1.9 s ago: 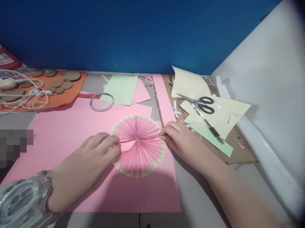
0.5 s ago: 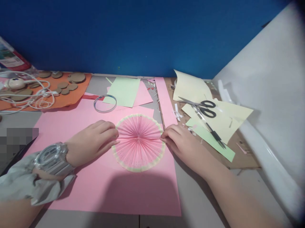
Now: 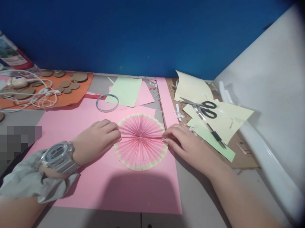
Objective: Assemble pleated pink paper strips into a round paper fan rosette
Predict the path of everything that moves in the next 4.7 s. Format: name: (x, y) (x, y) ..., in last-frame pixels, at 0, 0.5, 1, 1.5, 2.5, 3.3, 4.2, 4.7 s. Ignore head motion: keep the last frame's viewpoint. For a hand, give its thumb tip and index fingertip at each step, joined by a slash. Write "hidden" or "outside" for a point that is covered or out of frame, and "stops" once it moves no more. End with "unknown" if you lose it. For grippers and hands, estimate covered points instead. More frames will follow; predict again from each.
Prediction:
pleated pink paper half fan: (141, 125) (139, 120) (142, 120) (142, 119) (141, 119) (141, 118) (133, 122) (138, 120)
pleated pink paper half fan: (141, 153) (129, 156) (130, 156) (130, 155) (129, 153) (129, 152) (140, 150) (138, 150)
left hand: (118, 140)/(118, 140) (113, 129)/(111, 133) (113, 136)/(116, 134) (115, 134)/(120, 133) (119, 137)/(117, 134) (113, 134)/(115, 135) (117, 136)/(118, 136) (113, 138)/(118, 138)
right hand: (167, 137)/(164, 138) (127, 137)/(124, 136) (120, 140)/(122, 140) (127, 135)/(125, 140) (124, 131)/(124, 135) (124, 132)/(125, 136) (143, 118)/(139, 122) (166, 134)/(161, 137)

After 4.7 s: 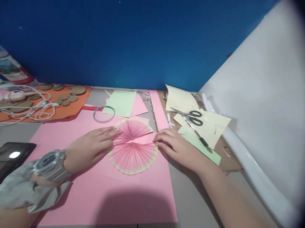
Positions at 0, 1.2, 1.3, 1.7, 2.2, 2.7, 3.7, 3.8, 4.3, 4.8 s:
left hand: (110, 148)/(114, 147) (110, 149)/(115, 149) (110, 149)/(115, 149) (109, 146)/(115, 145) (110, 145)/(112, 144) (107, 141)/(110, 140) (111, 144)/(112, 143) stops
right hand: (159, 142)/(155, 144) (154, 134)/(152, 137) (154, 134)/(150, 136) (156, 134)/(153, 137) (154, 138)/(152, 139) (158, 137)/(156, 139) (155, 140)/(153, 141) stops

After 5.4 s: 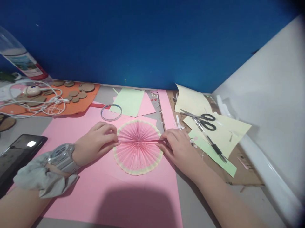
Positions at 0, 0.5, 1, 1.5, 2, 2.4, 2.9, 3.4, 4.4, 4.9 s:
pleated pink paper half fan: (138, 130) (138, 130) (135, 129) (131, 137) (135, 147) (138, 155) (127, 177) (129, 163) (130, 148) (130, 151)
pleated pink paper half fan: (138, 158) (138, 158) (145, 156) (138, 156) (137, 154) (153, 155) (149, 153) (150, 154) (150, 149) (147, 155)
left hand: (117, 143)/(117, 143) (119, 145)/(120, 146) (141, 161)/(140, 164) (139, 141)/(145, 138) (132, 136)/(129, 136) (139, 141)/(133, 148) (130, 181)/(125, 153) (119, 155)/(131, 145) (133, 159)/(127, 134) (133, 164)/(132, 137)
right hand: (160, 143)/(161, 142) (154, 152)/(161, 152) (150, 152)/(155, 160) (151, 153)/(156, 158) (152, 152)/(156, 157) (152, 156)/(155, 158) (156, 150)/(159, 154) (158, 151)/(148, 144) (157, 146)/(151, 142) (153, 153)/(147, 147)

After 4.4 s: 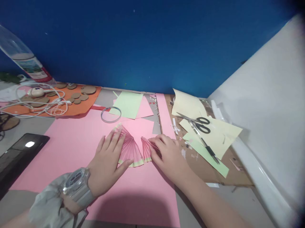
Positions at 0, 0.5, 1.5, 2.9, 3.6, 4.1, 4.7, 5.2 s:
pleated pink paper half fan: (128, 149) (128, 151) (127, 146) (105, 138) (90, 141) stops
pleated pink paper half fan: (147, 149) (144, 155) (145, 157) (131, 149) (112, 148) stops
left hand: (131, 159)/(126, 135) (131, 164)/(131, 138) (134, 170)/(137, 150) (124, 188)/(132, 158) (164, 195)/(162, 159) (167, 195)/(164, 155) (164, 190)/(164, 157) (163, 189)/(163, 158)
right hand: (153, 147)/(148, 144) (150, 153)/(144, 148) (147, 155)/(144, 152) (171, 140)/(166, 137) (165, 142)/(165, 149) (167, 139)/(161, 129) (168, 154)/(164, 141) (179, 136)/(177, 140)

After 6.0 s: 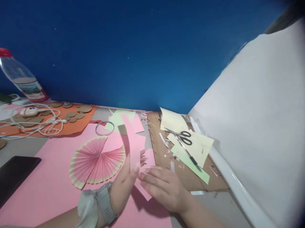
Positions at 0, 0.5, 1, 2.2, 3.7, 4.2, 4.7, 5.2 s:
long flat pink paper strips: (135, 149) (149, 167) (153, 180) (155, 176) (144, 162) (145, 166) (152, 170) (154, 164)
left hand: (141, 165)/(140, 148) (146, 164)/(147, 152) (153, 175)/(157, 163) (149, 168)/(142, 180) (147, 168)/(147, 180) (152, 177)/(149, 182) (160, 190)/(158, 185) (153, 182)/(158, 192)
right hand: (151, 186)/(141, 185) (157, 172)/(159, 174) (160, 159)/(162, 161) (174, 148)/(172, 153) (149, 168)/(155, 180) (144, 176)/(154, 180) (150, 171)/(149, 169) (155, 161)/(146, 166)

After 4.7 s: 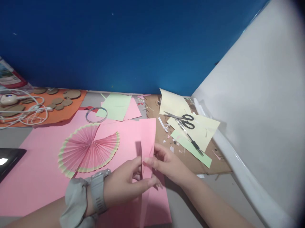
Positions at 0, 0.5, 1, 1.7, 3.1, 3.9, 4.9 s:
long flat pink paper strips: (148, 158) (150, 152) (148, 152) (140, 165) (145, 161) (149, 159) (144, 163)
left hand: (157, 178)/(155, 173) (149, 170)/(154, 181) (148, 158)/(154, 181) (160, 178)/(159, 188) (155, 163)/(157, 178) (155, 167)/(154, 181) (155, 165)/(153, 196)
right hand: (145, 160)/(144, 157) (151, 148)/(141, 154) (145, 152)/(146, 154) (143, 156)/(148, 159) (147, 147)/(148, 158) (159, 136)/(163, 149) (148, 149)/(149, 156)

